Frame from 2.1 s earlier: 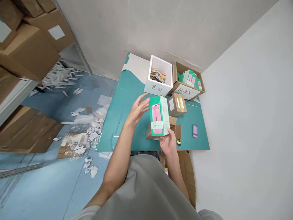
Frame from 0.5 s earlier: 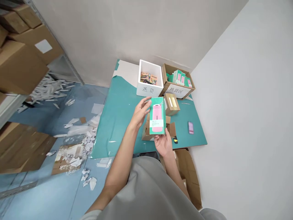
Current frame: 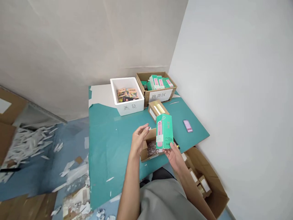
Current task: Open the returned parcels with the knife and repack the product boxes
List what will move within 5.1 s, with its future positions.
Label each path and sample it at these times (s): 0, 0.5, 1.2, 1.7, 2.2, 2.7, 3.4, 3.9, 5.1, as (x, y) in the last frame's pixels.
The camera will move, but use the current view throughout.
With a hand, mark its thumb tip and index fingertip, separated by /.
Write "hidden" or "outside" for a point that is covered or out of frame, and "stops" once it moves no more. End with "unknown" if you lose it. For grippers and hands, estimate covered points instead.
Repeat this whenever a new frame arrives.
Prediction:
green and pink product box: (164, 131) (159, 112) (146, 86) stops
opened cardboard shipping box: (152, 147) (152, 147) (152, 147) (152, 147) (157, 146) (155, 148) (143, 152) (136, 154) (144, 146)
clear bubble wrap: (153, 148) (153, 148) (153, 148) (153, 148) (153, 148) (153, 148) (153, 148) (142, 148) (144, 147)
left hand: (148, 127)/(148, 128) (163, 116)/(158, 112) (150, 103)/(146, 103) (142, 147)/(135, 151) (147, 152)/(142, 148) (140, 154)/(136, 150) (121, 163)/(119, 157) (144, 154)/(140, 142) (140, 154)/(140, 149)
right hand: (170, 142)/(168, 142) (167, 113)/(165, 113) (157, 96)/(157, 97) (171, 136)/(169, 140) (166, 139)/(165, 136) (168, 145)/(168, 145) (157, 148)/(160, 153) (152, 148)/(154, 153) (158, 139)/(163, 144)

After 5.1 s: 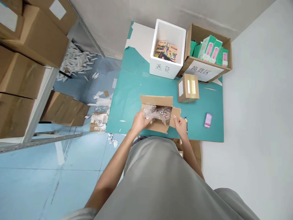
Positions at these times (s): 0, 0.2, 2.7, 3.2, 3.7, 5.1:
opened cardboard shipping box: (158, 114) (152, 117) (161, 108) (158, 110) (168, 111) (172, 129)
left hand: (151, 117)/(153, 114) (154, 117)/(157, 114) (149, 110)/(150, 115) (150, 112)/(150, 114) (152, 118)/(145, 117) unknown
right hand: (174, 115)/(175, 123) (170, 117)/(170, 122) (171, 111)/(167, 112) (171, 116)/(171, 119) (178, 116)/(177, 122) (184, 151)/(185, 148)

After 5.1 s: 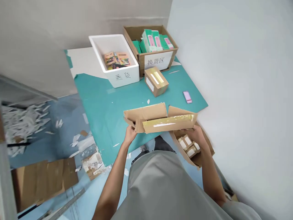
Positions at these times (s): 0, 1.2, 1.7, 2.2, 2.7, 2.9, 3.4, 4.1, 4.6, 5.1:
opened cardboard shipping box: (160, 119) (198, 175) (215, 206) (196, 199) (171, 180) (172, 187) (177, 208) (186, 212) stops
right hand: (181, 130)/(181, 128) outside outside outside outside outside outside outside outside (195, 187)/(194, 188)

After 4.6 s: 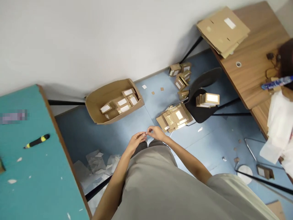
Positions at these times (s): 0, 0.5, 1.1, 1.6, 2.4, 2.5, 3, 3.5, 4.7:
small cardboard parcel with white label: (106, 109) (106, 109) (106, 109) (106, 109) (106, 109) (106, 109) (106, 109) (106, 109) (89, 115)
left hand: (147, 134)/(146, 133) (82, 156)/(92, 150) outside/(25, 192) outside (64, 147)/(66, 144) (66, 143)/(69, 140) (71, 124)/(75, 124) (81, 111)/(85, 112) (75, 118)/(79, 122)
right hand: (146, 133)/(147, 134) (84, 154)/(93, 149) (21, 192)/(22, 189) outside (91, 129)/(92, 130) (96, 126)/(98, 127) (104, 116)/(105, 117) (105, 113)/(106, 107) (90, 119)/(88, 106)

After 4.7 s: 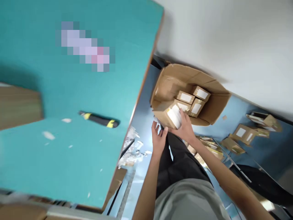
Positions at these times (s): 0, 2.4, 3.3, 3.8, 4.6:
small cardboard parcel with white label: (169, 115) hidden (96, 171) stops
long taped parcel with white label: (183, 107) (180, 110) (58, 166) (80, 141) (80, 141)
left hand: (168, 127)/(157, 120) (175, 114)/(174, 109) unknown
right hand: (170, 127)/(181, 107) (196, 113)/(195, 113) (80, 194)/(81, 172) (189, 118)/(190, 116) (194, 111)/(193, 111)

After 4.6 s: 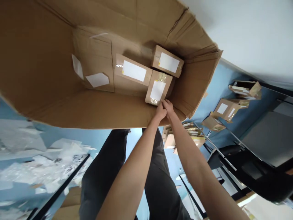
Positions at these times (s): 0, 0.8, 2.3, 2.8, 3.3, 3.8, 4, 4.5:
left hand: (165, 108)/(162, 100) (155, 107)/(153, 95) unknown
right hand: (162, 100)/(161, 100) (165, 100)/(170, 97) unknown

